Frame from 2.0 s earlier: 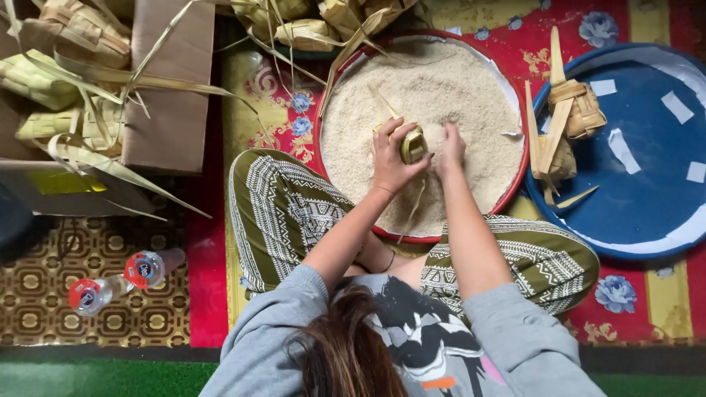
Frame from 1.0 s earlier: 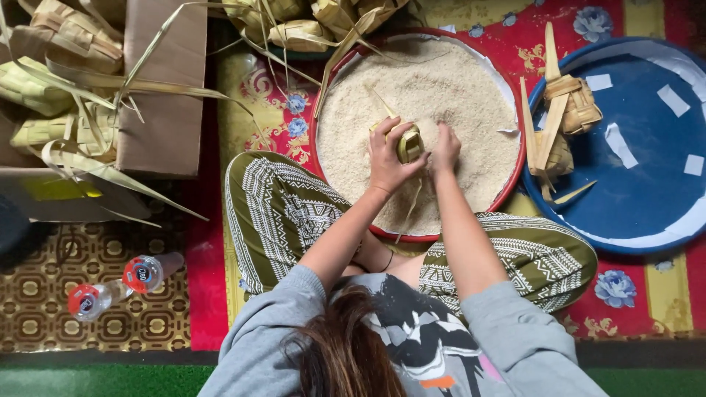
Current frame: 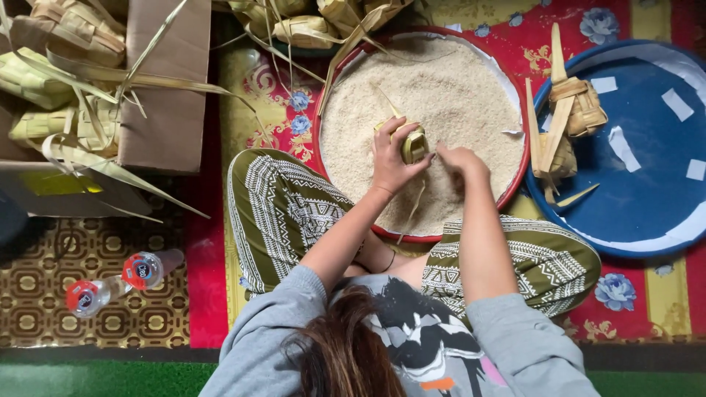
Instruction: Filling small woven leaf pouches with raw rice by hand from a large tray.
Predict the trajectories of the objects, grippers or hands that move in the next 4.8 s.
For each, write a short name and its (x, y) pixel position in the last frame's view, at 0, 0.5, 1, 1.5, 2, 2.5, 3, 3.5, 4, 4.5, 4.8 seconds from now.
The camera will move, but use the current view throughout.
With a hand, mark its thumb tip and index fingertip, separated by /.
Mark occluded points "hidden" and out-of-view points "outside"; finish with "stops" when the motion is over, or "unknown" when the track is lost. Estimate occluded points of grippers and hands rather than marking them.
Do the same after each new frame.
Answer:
left hand: (434, 155)/(416, 125) (433, 154)/(418, 122) (437, 155)/(421, 124) (437, 153)/(421, 122) (430, 148)/(414, 118) (438, 151)/(416, 116) (434, 130)/(432, 118) (431, 139)/(420, 122) (432, 143)/(426, 125) stops
right hand: (430, 145)/(454, 160) (463, 104)/(449, 105) (463, 95)/(464, 93) (448, 114)/(447, 121) (470, 80)/(458, 89) (441, 121)/(455, 123) (452, 110)/(441, 120) (463, 79)/(449, 94) (446, 112)/(448, 130) (470, 70)/(456, 90) (436, 112)/(454, 119)

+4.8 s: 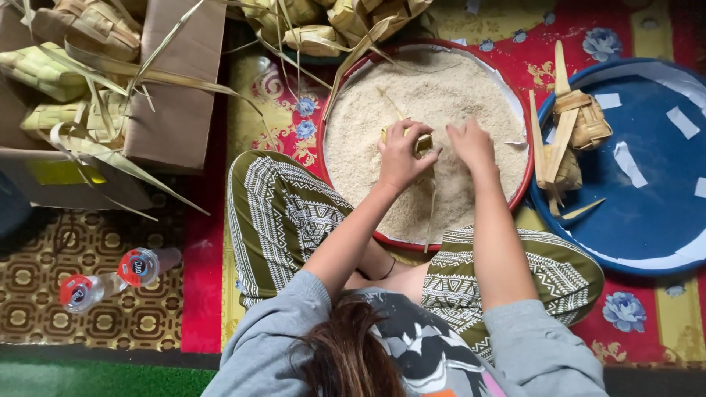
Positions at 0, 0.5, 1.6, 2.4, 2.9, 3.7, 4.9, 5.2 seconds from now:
small woven leaf pouch: (417, 143) (418, 142) (420, 147) (419, 147) (421, 147) (418, 160) (413, 153) (414, 153)
left hand: (436, 150)/(429, 134) (439, 152)/(429, 133) (437, 152)/(430, 137) (440, 154)/(430, 137) (442, 155)/(432, 138) (438, 163)/(428, 150) (434, 153)/(419, 135) (433, 154)/(419, 135)
right hand: (440, 127)/(457, 134) (453, 101)/(437, 113) (455, 96)/(443, 112) (456, 128)/(463, 128) (458, 114)/(446, 122) (424, 142)/(444, 142) (461, 87)/(453, 105) (461, 86)/(453, 108)

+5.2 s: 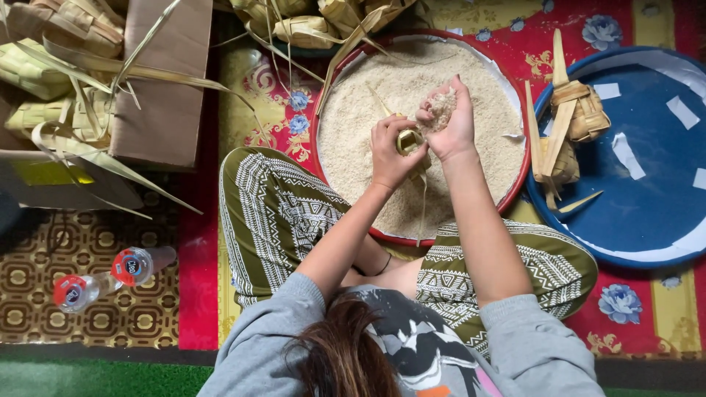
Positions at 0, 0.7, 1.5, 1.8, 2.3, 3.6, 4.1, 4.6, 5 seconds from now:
small woven leaf pouch: (408, 144) (406, 143) (410, 140) (408, 140) (409, 140) (413, 145) (410, 149) (415, 161) (417, 159)
left hand: (428, 145)/(413, 126) (423, 147)/(412, 125) (433, 141)/(416, 123) (432, 142)/(415, 124) (432, 141)/(415, 123) (440, 152)/(421, 129) (432, 148)/(421, 135) (435, 160)/(425, 146) (435, 162)/(425, 147)
right hand: (455, 75)/(447, 98) (452, 76)/(446, 106) (457, 115)/(442, 121) (471, 81)/(464, 99) (476, 92)/(455, 107) (452, 129)/(449, 135) (473, 97)/(466, 111) (467, 144)/(465, 149) (447, 149)/(442, 157)

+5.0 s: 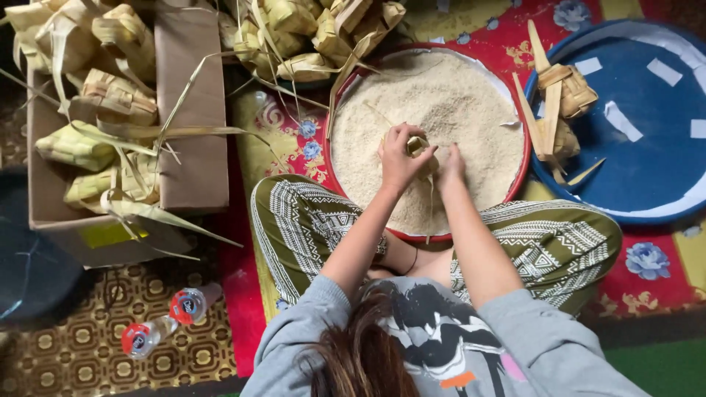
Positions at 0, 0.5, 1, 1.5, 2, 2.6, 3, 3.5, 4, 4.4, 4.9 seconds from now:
right hand: (444, 137)/(440, 145) (449, 87)/(449, 112) (441, 143)/(441, 138) (461, 112)/(456, 126) (454, 94)/(453, 113) (428, 136)/(433, 133) (460, 108)/(451, 122) (446, 111)/(447, 108) (454, 120)/(444, 124) (440, 90)/(437, 106) (419, 142)/(436, 145)

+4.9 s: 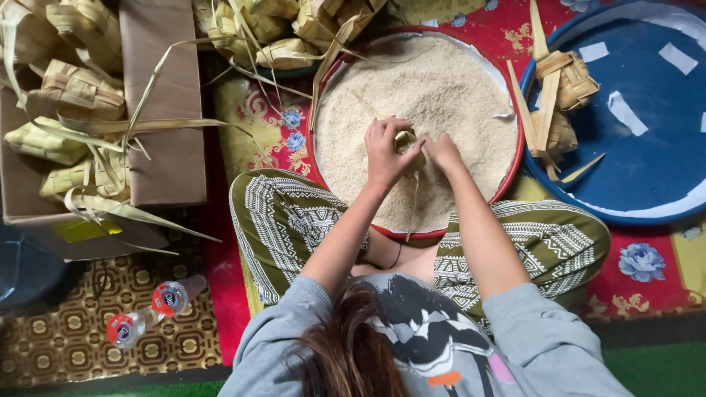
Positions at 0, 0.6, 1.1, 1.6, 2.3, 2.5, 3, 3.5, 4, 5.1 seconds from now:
right hand: (420, 136)/(438, 138) (434, 78)/(435, 102) (413, 134)/(422, 140) (446, 74)/(445, 101) (418, 136)/(424, 143) (442, 116)/(433, 125) (455, 77)/(450, 109) (429, 156)/(447, 151) (423, 149)/(440, 147) (461, 76)/(483, 66)

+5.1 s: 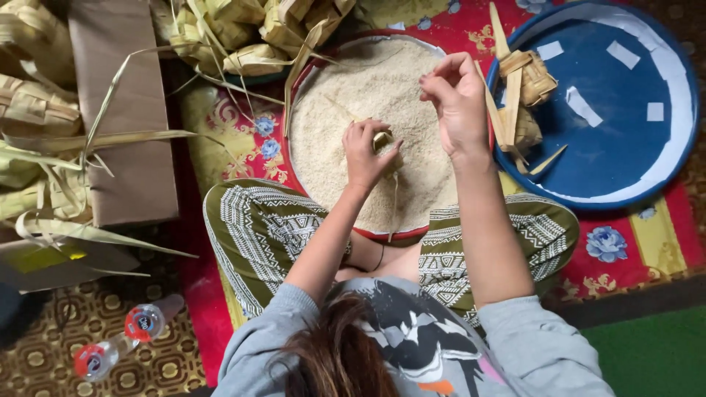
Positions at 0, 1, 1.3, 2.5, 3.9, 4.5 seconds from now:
right hand: (419, 81)/(438, 71) (432, 90)/(429, 117) (392, 101)/(403, 103) (406, 121)/(422, 114) (387, 116)/(411, 115) (406, 60)/(406, 89)

